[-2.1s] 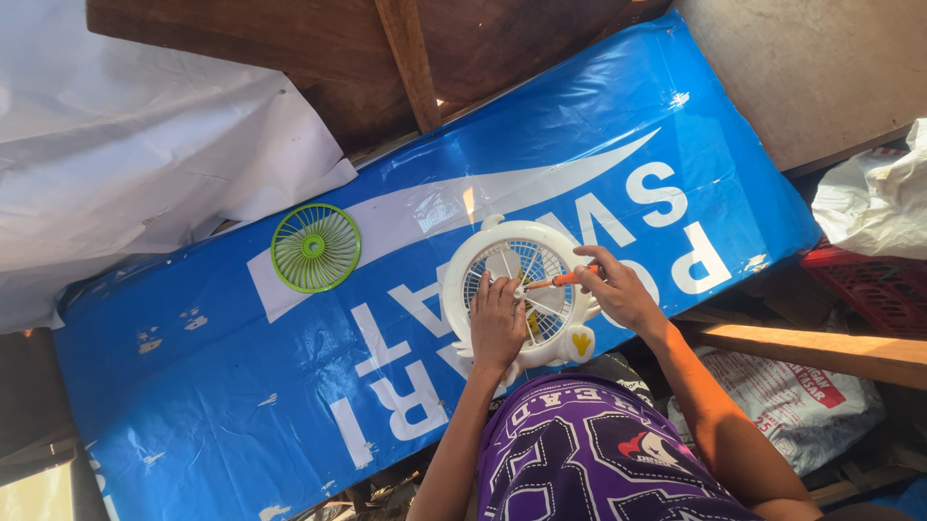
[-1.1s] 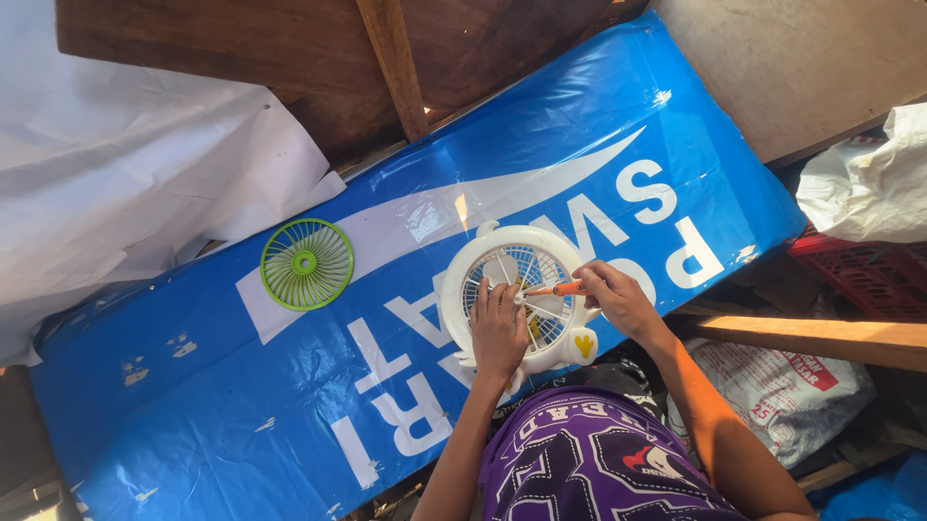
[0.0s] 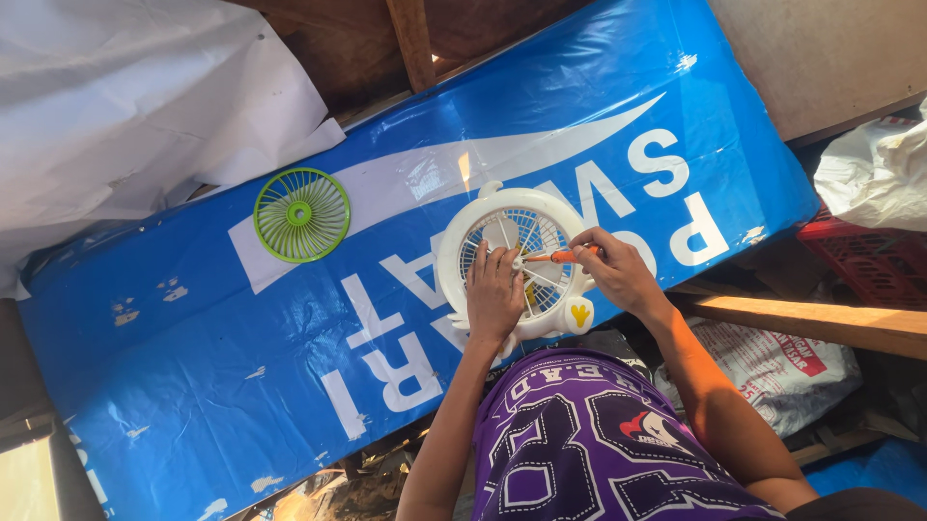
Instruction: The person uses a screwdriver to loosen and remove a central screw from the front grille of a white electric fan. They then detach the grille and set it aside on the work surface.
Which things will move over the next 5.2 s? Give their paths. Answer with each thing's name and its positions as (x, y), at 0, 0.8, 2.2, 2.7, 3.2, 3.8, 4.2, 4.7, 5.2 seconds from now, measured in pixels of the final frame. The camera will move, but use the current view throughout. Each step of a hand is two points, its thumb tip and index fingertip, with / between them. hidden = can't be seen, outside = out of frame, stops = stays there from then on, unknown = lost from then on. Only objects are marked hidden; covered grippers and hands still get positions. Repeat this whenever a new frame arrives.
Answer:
right hand: (576, 251)/(572, 249) (574, 252)/(573, 251) (560, 260)/(564, 252) (569, 257)/(573, 254) (558, 260)/(568, 250) (546, 260)/(561, 255) (551, 281)/(553, 261) (565, 267)/(559, 254) (555, 264)/(552, 248)

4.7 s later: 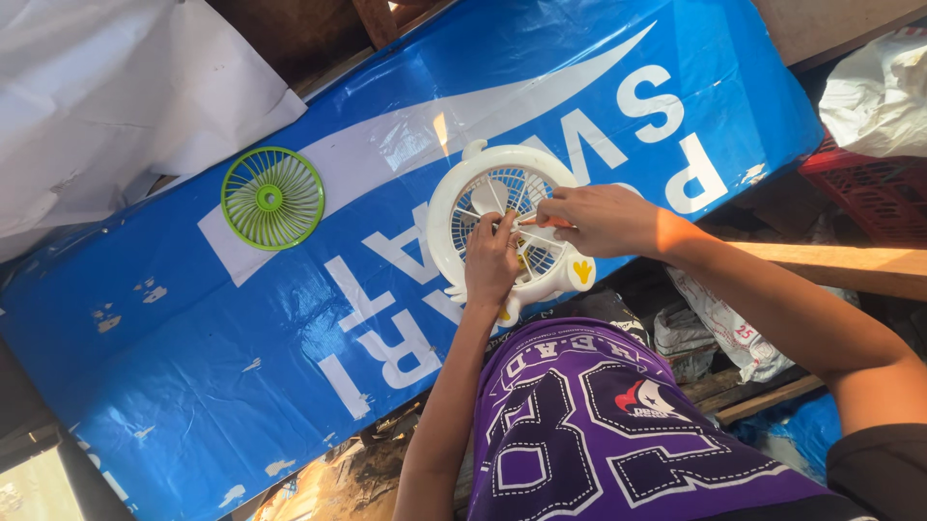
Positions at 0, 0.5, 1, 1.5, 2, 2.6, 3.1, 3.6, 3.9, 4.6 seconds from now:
right hand: (550, 236)/(543, 222) (539, 235)/(534, 217) (536, 227)/(544, 216) (541, 225)/(545, 204) (539, 228)/(543, 202) (546, 230)/(544, 196) (545, 227)/(543, 195) (546, 224)/(552, 199) (543, 225)/(550, 198) (544, 225)/(547, 206)

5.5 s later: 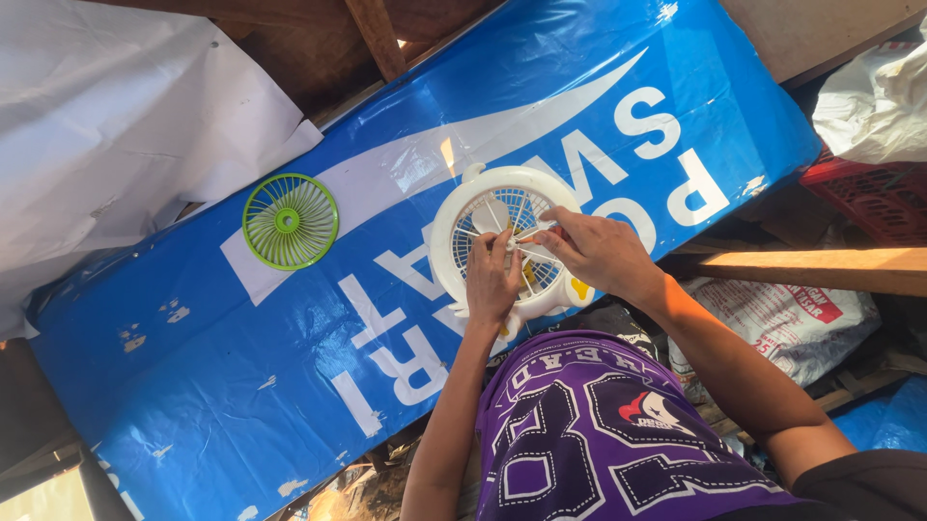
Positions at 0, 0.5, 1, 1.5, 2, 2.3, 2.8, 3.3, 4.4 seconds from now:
orange-handled screwdriver: (543, 236) (543, 237) (545, 238) (544, 238) (544, 238) (544, 237) (550, 234) (605, 195) (614, 204)
small white fan hub cap: (511, 243) (511, 243) (511, 243) (511, 243) (511, 243) (511, 243) (511, 243) (517, 237) (563, 253)
left hand: (519, 253)/(508, 230) (518, 255)/(506, 230) (517, 257)/(508, 230) (520, 257)/(510, 231) (520, 255)/(508, 234) (519, 255)/(510, 236) (521, 254)/(511, 235) (525, 247)/(516, 228) (574, 266)/(565, 235)
right hand: (541, 242)/(546, 216) (541, 240)/(544, 222) (547, 242)/(546, 213) (541, 249)/(542, 221) (543, 243)/(545, 221) (546, 243)/(546, 223) (562, 241)/(554, 219) (635, 200)/(624, 190) (622, 197)/(621, 182)

